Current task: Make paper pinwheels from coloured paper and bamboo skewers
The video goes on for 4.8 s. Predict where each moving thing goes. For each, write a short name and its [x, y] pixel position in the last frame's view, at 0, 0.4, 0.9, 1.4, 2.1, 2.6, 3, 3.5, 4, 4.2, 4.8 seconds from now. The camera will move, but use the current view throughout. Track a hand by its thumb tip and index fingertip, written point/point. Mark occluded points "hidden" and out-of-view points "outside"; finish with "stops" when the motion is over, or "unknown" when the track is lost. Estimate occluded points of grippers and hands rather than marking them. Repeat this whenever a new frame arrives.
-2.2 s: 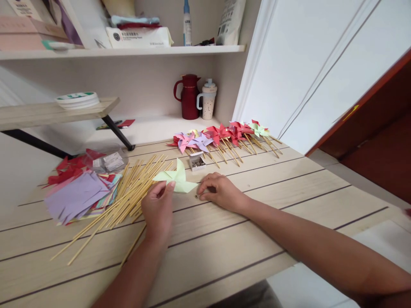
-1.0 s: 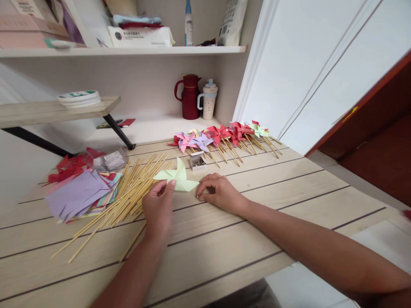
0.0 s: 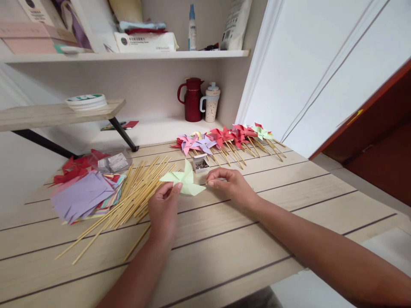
light green paper pinwheel: [184, 180] [187, 182] [195, 182] [196, 183] [197, 185] [199, 187] [199, 188] stops
small metal pin: [206, 182] hidden hidden hidden [202, 193] [201, 192] stops
left hand: [181, 184]/[180, 187] [187, 186]/[187, 189] [192, 188]/[192, 192] [194, 190]/[194, 193] [195, 192]/[196, 192] [194, 193]/[195, 193] [193, 193]/[195, 193] [192, 193]/[195, 195] [195, 195]/[198, 197] [195, 193]/[197, 196] [196, 191]/[197, 193]
right hand: [206, 184]/[208, 185] [202, 195]/[204, 194] [202, 193]/[205, 194] [203, 194]/[205, 194] [202, 193]/[205, 193] [202, 194]/[206, 189] [202, 194]/[206, 162] [202, 195]/[200, 188] [203, 194]/[202, 189] [204, 193]/[203, 188] [206, 190]/[204, 185]

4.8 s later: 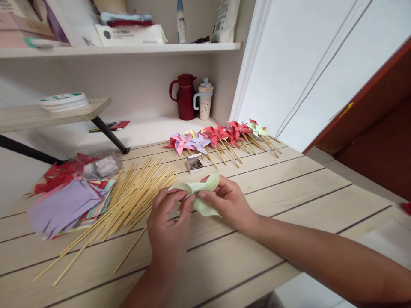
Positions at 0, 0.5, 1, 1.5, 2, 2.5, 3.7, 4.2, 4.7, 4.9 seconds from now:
light green paper pinwheel: [196, 191] [200, 198] [213, 211] [210, 211] [205, 197] [208, 179] [206, 181] [208, 180] [209, 179] [220, 170]
left hand: [190, 195]/[191, 198] [189, 199]/[192, 201] [195, 213]/[205, 211] [185, 213]/[203, 207] [196, 205]/[198, 190] [137, 201]/[153, 180] [146, 205]/[148, 204] [147, 208]/[149, 210] [138, 200]/[144, 204] [143, 197]/[146, 198]
right hand: [200, 195]/[198, 188] [198, 198]/[201, 195] [207, 207]/[205, 205] [212, 199]/[205, 205] [204, 194]/[204, 194] [205, 185]/[211, 181] [206, 186]/[211, 181] [207, 184]/[210, 180] [207, 187]/[211, 181] [215, 180]/[214, 173]

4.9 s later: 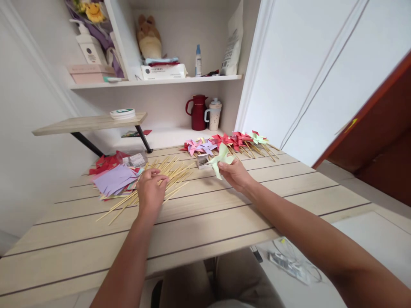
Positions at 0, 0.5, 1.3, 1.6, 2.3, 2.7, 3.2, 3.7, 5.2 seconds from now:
light green paper pinwheel: [222, 159] [228, 146] [231, 143] [232, 143] [219, 164] [210, 175] [208, 188] [217, 178] [213, 180]
bamboo skewer: [175, 180] [198, 181] [214, 180] [215, 176] [197, 176] [185, 172] [170, 165] [195, 173] [188, 171]
left hand: [166, 178]/[168, 180] [187, 183]/[189, 189] [209, 188]/[208, 193] [216, 182]/[216, 183] [197, 170]/[202, 174] [183, 166]/[188, 169] [171, 166]/[175, 161] [192, 176]/[198, 170] [186, 174]/[190, 167]
right hand: [218, 165]/[218, 163] [226, 151]/[226, 151] [230, 146]/[231, 149] [231, 146]/[231, 148] [218, 169]/[219, 167] [214, 175]/[207, 178] [215, 179]/[205, 184] [223, 173]/[213, 173] [218, 178]/[209, 177]

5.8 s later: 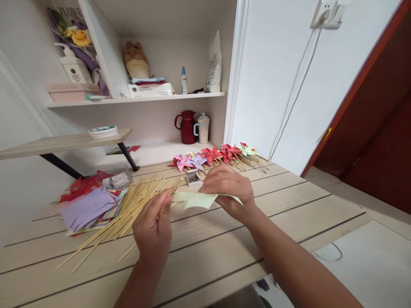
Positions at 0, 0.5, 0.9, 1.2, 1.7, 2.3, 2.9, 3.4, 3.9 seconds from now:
light green paper pinwheel: [202, 199] [208, 200] [203, 207] [203, 209] [201, 209] [202, 220] [198, 206] [200, 204] [201, 203]
bamboo skewer: [171, 194] [190, 195] [187, 196] [186, 197] [191, 199] [175, 190] [188, 195] [190, 197] [194, 196]
left hand: [168, 199]/[173, 189] [188, 202]/[193, 207] [181, 203]/[189, 193] [180, 206]/[188, 194] [179, 207]/[189, 199] [177, 191]/[185, 191] [185, 201]/[193, 197] [182, 203]/[192, 196] [186, 204]/[195, 197]
right hand: [209, 194]/[200, 195] [214, 195]/[204, 194] [211, 202]/[199, 201] [208, 205]/[199, 203] [210, 207]/[199, 203] [200, 215]/[198, 220] [201, 200]/[197, 201] [204, 199]/[199, 201] [201, 199]/[202, 202]

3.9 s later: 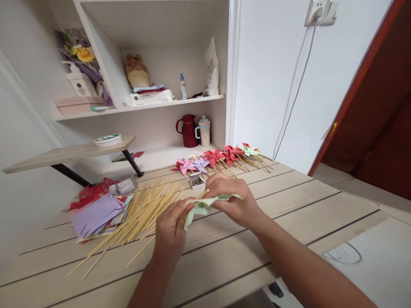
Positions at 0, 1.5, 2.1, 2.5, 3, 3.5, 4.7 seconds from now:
bamboo skewer: [197, 199] [197, 206] [197, 206] [198, 208] [199, 205] [199, 206] [193, 198]
left hand: [190, 208]/[198, 201] [193, 211]/[201, 210] [195, 212]/[203, 210] [192, 214]/[201, 209] [194, 212]/[201, 210] [193, 214]/[201, 207] [193, 204]/[199, 212]
right hand: [204, 202]/[204, 205] [202, 209]/[206, 207] [204, 210]/[205, 206] [205, 204]/[207, 202] [209, 210]/[208, 204] stops

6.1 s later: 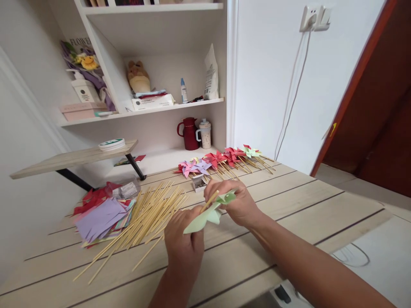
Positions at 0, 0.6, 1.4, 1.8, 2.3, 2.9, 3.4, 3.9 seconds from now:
light green paper pinwheel: [209, 212] [211, 212] [208, 201] [200, 188] [178, 185] [172, 186] [180, 184] [180, 181]
small metal pin: hidden hidden hidden [200, 188] [178, 186] [172, 186] [180, 185] [181, 182]
bamboo skewer: [205, 207] [206, 209] [204, 202] [194, 210] [182, 221] [181, 217] [187, 213] [185, 200]
left hand: [196, 216]/[206, 210] [199, 215]/[204, 205] [197, 210]/[200, 208] [199, 200]/[203, 219] [185, 197]/[189, 202] [180, 195]/[184, 197] [188, 196]/[196, 199] [193, 199]/[198, 198]
right hand: [210, 207]/[216, 205] [217, 206]/[214, 203] [212, 203]/[209, 180] [223, 166]/[218, 163] [194, 202]/[198, 206] [185, 225]/[184, 216] [184, 224]/[191, 226] [185, 219]/[192, 224]

